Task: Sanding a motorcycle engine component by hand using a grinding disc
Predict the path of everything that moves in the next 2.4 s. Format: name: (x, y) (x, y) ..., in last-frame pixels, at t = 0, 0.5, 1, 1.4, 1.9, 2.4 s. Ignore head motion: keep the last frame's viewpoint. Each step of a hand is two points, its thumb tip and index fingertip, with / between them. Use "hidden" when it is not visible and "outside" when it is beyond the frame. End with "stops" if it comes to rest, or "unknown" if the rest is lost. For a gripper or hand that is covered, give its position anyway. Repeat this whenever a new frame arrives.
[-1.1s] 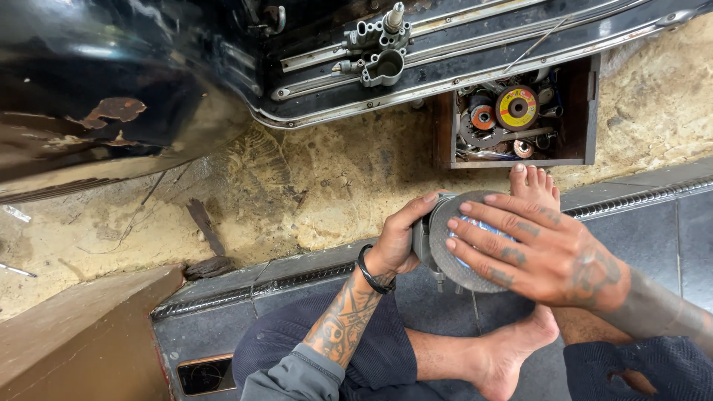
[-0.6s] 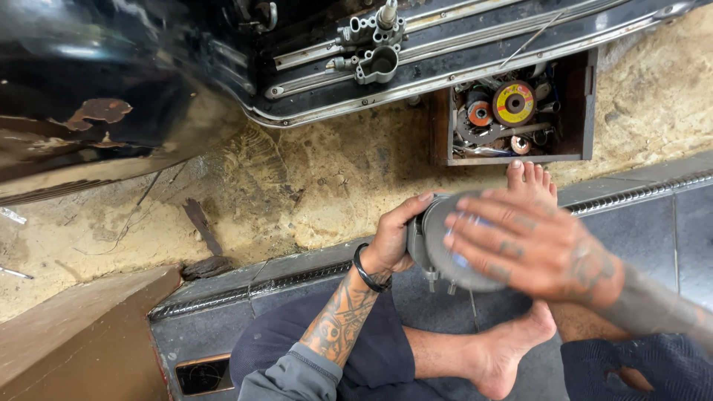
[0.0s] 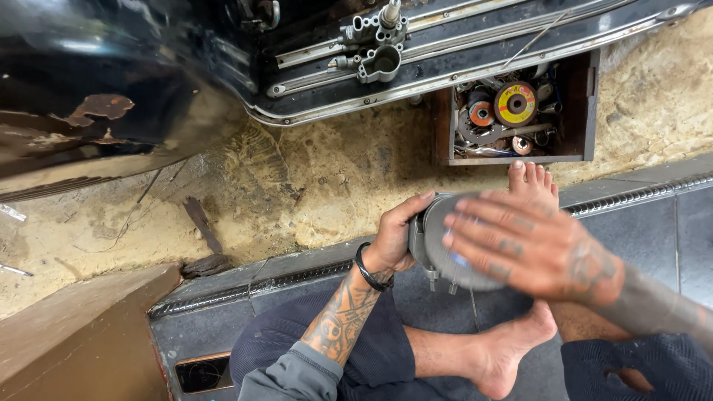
gray grinding disc: (475, 241) (476, 230) (472, 246) (484, 241) (484, 234) (488, 234)
left hand: (430, 193)/(451, 201) (431, 192)/(450, 203) (434, 194)/(455, 199) (442, 201)/(463, 202) (433, 196)/(455, 200) (437, 197)/(459, 200)
right hand: (470, 257)/(446, 239) (485, 247)/(451, 230) (470, 259)/(441, 245) (489, 254)/(456, 238) (489, 248)/(456, 234) (488, 248)/(462, 234)

